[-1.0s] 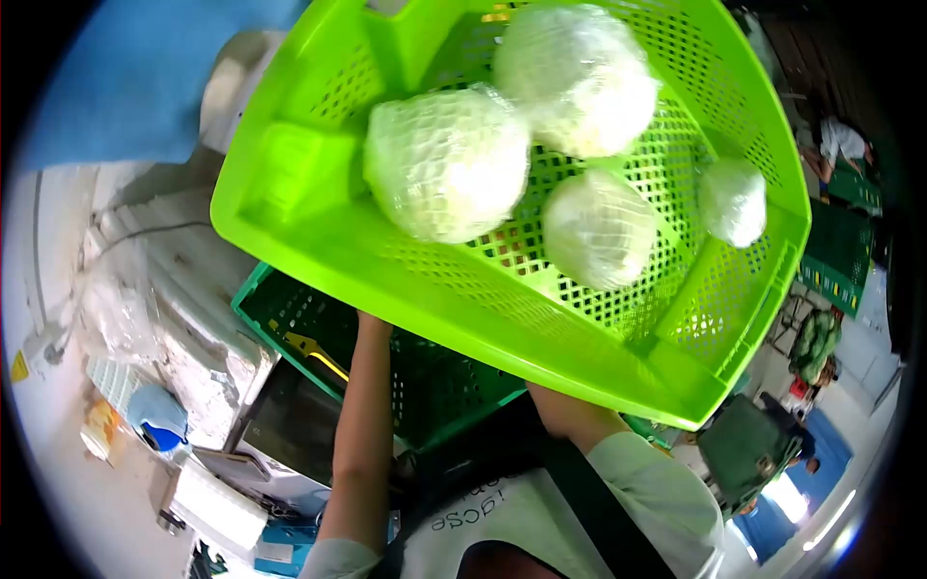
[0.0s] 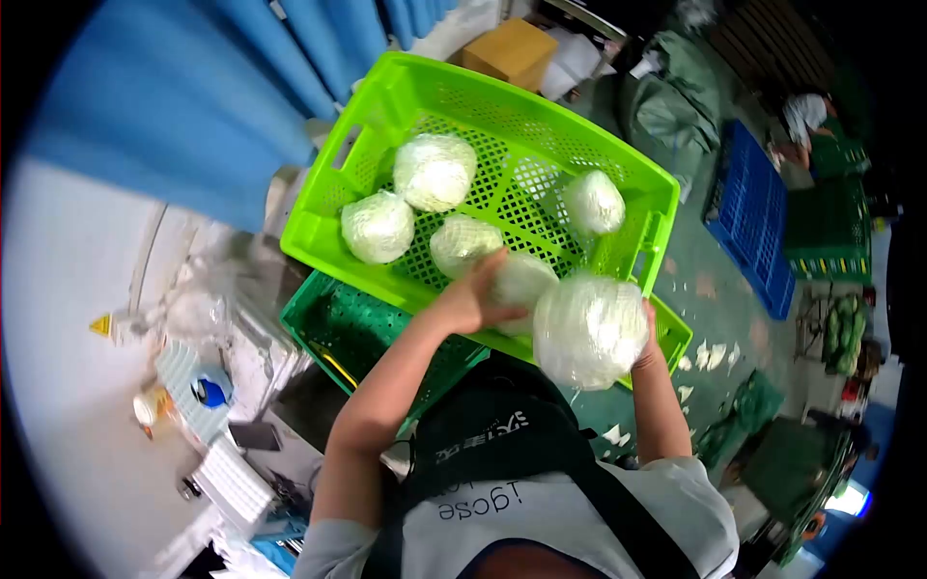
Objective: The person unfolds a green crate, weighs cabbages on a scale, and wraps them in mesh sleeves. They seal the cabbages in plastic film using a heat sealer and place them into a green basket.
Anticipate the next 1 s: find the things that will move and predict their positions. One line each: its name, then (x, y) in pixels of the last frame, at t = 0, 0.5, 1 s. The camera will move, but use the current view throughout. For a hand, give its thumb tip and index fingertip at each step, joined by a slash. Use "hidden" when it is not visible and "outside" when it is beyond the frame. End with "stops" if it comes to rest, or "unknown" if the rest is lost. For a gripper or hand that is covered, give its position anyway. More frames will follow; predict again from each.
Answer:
plastic-wrapped cabbage: (521, 291) (529, 323) hidden
plastic-wrapped cabbage: (589, 331) (584, 243) hidden
left hand: (518, 324)/(501, 253) (468, 368)/(469, 367) outside
right hand: (631, 297)/(593, 289) (537, 239)/(533, 226) (364, 473)/(342, 460)

